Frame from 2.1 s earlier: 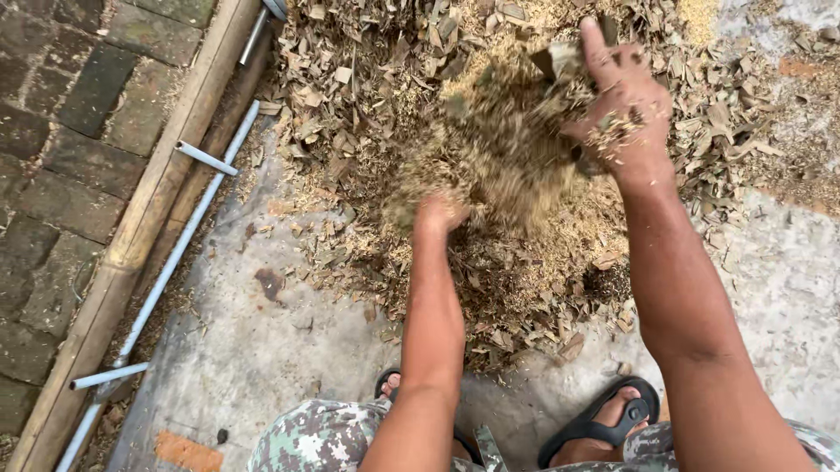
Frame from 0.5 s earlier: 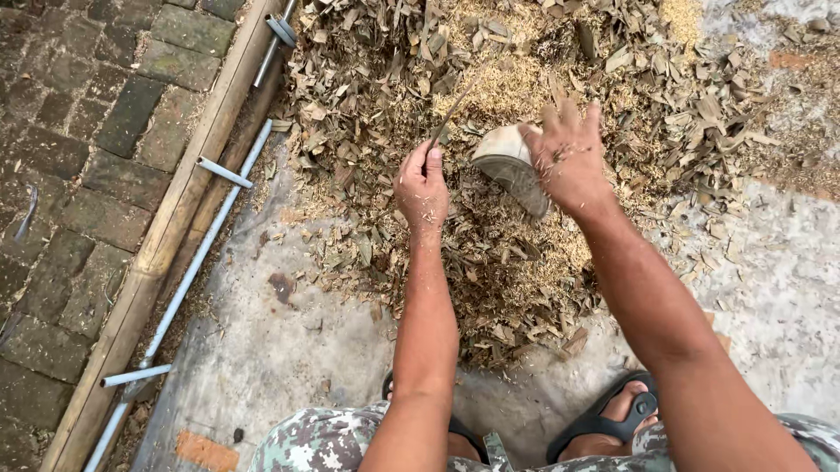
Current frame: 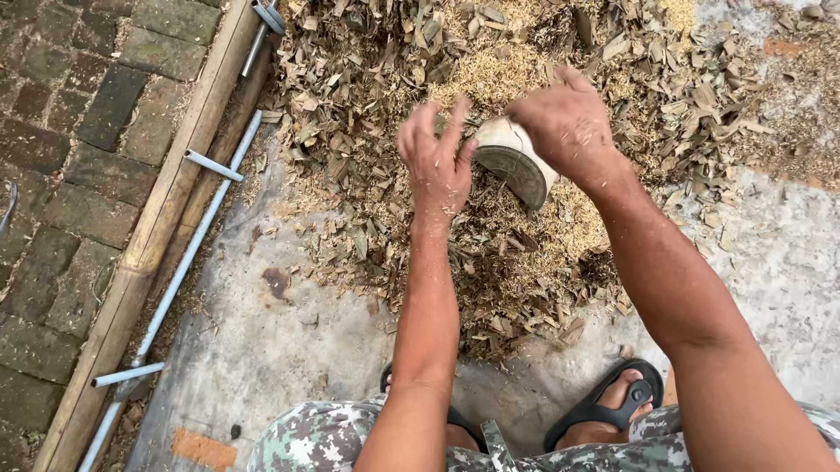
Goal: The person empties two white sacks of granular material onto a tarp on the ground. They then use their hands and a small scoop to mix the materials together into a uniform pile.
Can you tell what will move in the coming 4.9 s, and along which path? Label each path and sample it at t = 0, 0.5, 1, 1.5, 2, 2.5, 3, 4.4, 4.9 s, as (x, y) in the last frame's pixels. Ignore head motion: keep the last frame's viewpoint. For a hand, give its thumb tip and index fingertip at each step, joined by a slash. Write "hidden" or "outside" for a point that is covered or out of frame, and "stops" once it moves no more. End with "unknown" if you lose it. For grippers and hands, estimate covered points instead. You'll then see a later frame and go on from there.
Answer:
small off-white plastic scoop: (512, 160) (512, 160) (512, 160) (593, 22) (553, 89) (617, 184) (623, 141) (608, 282) (636, 57)
pile of rice husks, dry leaves and soil: (496, 170) (504, 160) (498, 168) (491, 162) (491, 162) (494, 169) (492, 162) (498, 181) (496, 143)
thin dry twig: (568, 175) (674, 232) hidden hidden hidden hidden hidden hidden hidden
left hand: (472, 134)/(449, 114) (451, 171)/(442, 172) (396, 175)/(370, 195) (437, 166)/(400, 162) (439, 165)/(402, 163) (403, 174)/(374, 186) (473, 146)/(450, 154) (443, 272)/(446, 268) (476, 90)/(478, 65)
right hand: (524, 102)/(516, 99) (672, 239)/(689, 261) (603, 242)/(616, 194) (570, 43)/outside (580, 100)/(585, 29) (614, 177)/(638, 139) (609, 129)/(610, 102) (612, 278)/(621, 262) (619, 48)/(683, 7)

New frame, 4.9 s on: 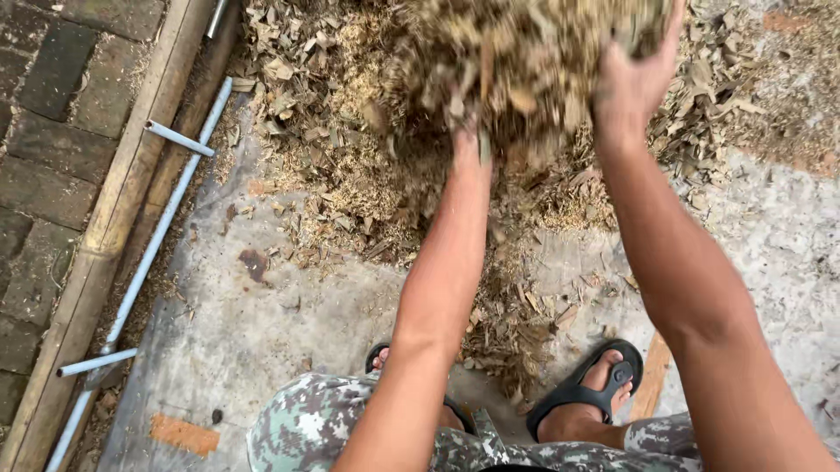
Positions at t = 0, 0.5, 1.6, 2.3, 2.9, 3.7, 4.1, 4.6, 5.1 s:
small off-white plastic scoop: (637, 26) outside (656, 140) (588, 96) (627, 59) outside (772, 107) (661, 44) outside
pile of rice husks, dry leaves and soil: (486, 118) (472, 99) (467, 119) (479, 102) (493, 109) (469, 117) (482, 107) (476, 102) (462, 77)
left hand: (465, 59)/(468, 30) (401, 112)/(388, 104) (330, 172)/(297, 185) (373, 112)/(381, 126) (482, 87)/(492, 97) (443, 130)/(401, 110) (489, 145)/(426, 103) (454, 162)/(416, 121) (442, 127)/(386, 155)
right hand: (618, 16)/outside (580, 13)/outside (670, 138)/(707, 84) (573, 110)/(576, 90) (688, 86)/(701, 70) outside (784, 93)/outside (595, 31)/(600, 24) outside

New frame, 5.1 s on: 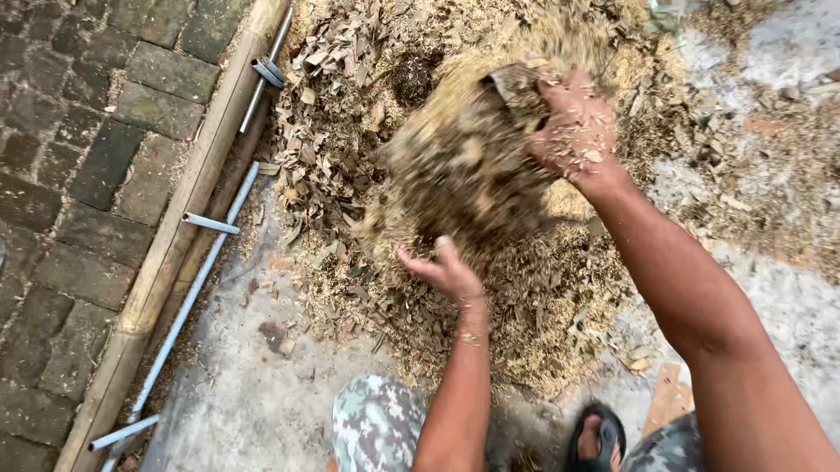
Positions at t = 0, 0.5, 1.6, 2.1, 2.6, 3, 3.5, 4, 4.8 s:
small off-white plastic scoop: (518, 94) (727, 132) hidden (514, 68) (591, 113) (558, 143) (506, 192) (433, 260) hidden
pile of rice husks, dry leaves and soil: (472, 190) (481, 172) (500, 175) (504, 190) (493, 169) (475, 163) (486, 175) (525, 202) (457, 207)
left hand: (454, 230)/(401, 245) (481, 235)/(424, 242) (450, 238)/(408, 265) (490, 213)/(426, 240) (437, 259)/(398, 299) (423, 273)/(439, 289) (404, 302)/(414, 300) (450, 312)/(384, 326) (406, 318)/(386, 352)
right hand: (533, 117)/(559, 81) (735, 128)/(777, 92) (548, 77)/(553, 51) (539, 80)/(525, 5) (591, 99)/(603, 77) (510, 118)/(501, 98) (490, 111)/(473, 92) (462, 253)/(429, 264) (474, 159)/(472, 154)

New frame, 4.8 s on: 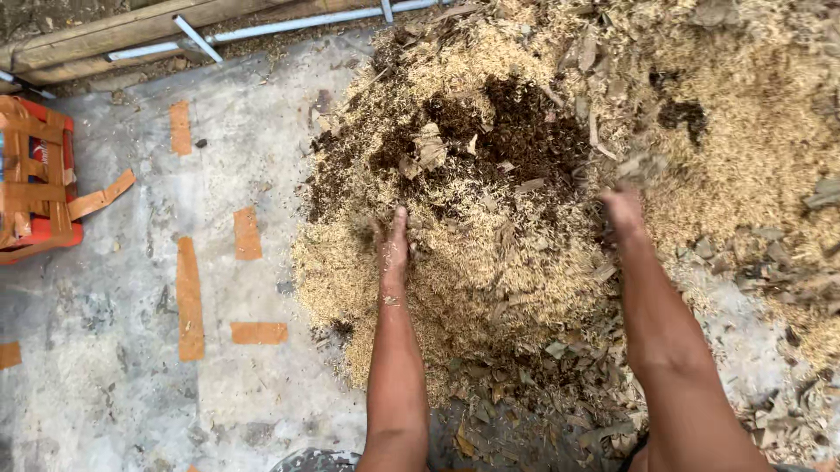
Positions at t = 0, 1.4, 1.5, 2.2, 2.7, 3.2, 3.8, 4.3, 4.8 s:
small off-white plastic scoop: hidden (648, 206) (708, 250) hidden hidden (457, 186) (589, 213) (701, 219) (512, 194)
pile of rice husks, dry leaves and soil: (532, 197) (522, 225) (520, 227) (514, 227) (506, 230) (487, 223) (480, 212) (508, 235) (524, 237)
left hand: (400, 205)/(365, 213) (420, 265)/(367, 228) (374, 255)/(316, 258) (447, 219)/(429, 223) (491, 195)/(486, 196) (318, 176)/(321, 184) (399, 162)/(389, 157) (580, 242)/(586, 215) (484, 251)/(432, 209)
right hand: (593, 186)/(598, 185) (665, 192)/(669, 186) (710, 242)/(731, 221) (594, 185)/(591, 183) (579, 77)/(580, 56) (473, 220)/(444, 187) (581, 226)/(616, 174) (701, 231)/(766, 182) (528, 229)/(533, 163)

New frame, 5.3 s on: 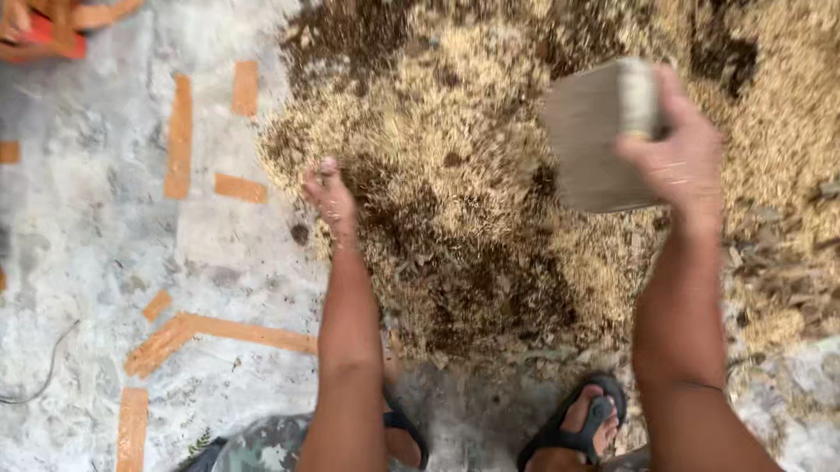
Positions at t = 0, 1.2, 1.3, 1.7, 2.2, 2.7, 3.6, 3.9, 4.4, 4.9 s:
small off-white plastic scoop: (604, 135) (579, 86) (576, 81) (692, 195) (584, 301) (688, 138) (591, 172) (742, 235) (614, 216) (597, 51)
left hand: (332, 152)/(312, 158) (541, 103)/(537, 107) (534, 93)/(530, 97) (382, 155)/(362, 166) (421, 253)/(394, 244) (517, 161)/(496, 143) (413, 131)/(392, 163) (500, 191)/(421, 161) (492, 164)/(484, 163) (487, 97)/(486, 90)
right hand: (633, 150)/(646, 77) (585, 97)/outside (575, 121)/(617, 9) (705, 188)/(746, 143) (575, 286)/(591, 273) (647, 160)/(735, 121) (613, 190)/(636, 133) (751, 240)/(808, 206) (601, 179)/(636, 151) (591, 74)/(641, 12)

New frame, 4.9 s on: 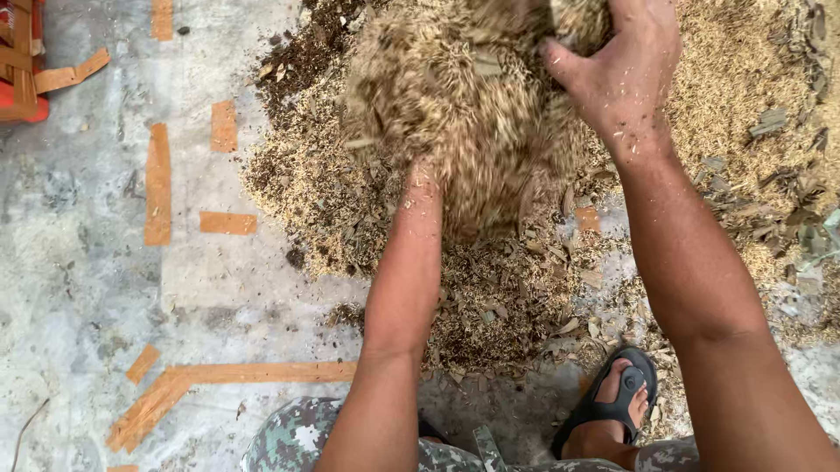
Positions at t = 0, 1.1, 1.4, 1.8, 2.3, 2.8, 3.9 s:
small off-white plastic scoop: (558, 24) (606, 87) (615, 100) (544, 75) (453, 367) (495, 282) (725, 186)
pile of rice husks, dry leaves and soil: (472, 151) (468, 143) (471, 137) (468, 138) (469, 175) (467, 160) (506, 127)
left hand: (461, 94)/(458, 92) (473, 204)/(415, 208) (505, 122)/(489, 136) (424, 165)/(415, 174) (351, 269)/(316, 291) (409, 251)/(377, 269) (455, 206)/(406, 207)
right hand: (554, 46)/outside (553, 228)/(557, 222) (654, 100)/(688, 67) (550, 112)/(575, 33) (455, 378)/(445, 347) (499, 280)/(483, 273) (744, 159)/(776, 166)

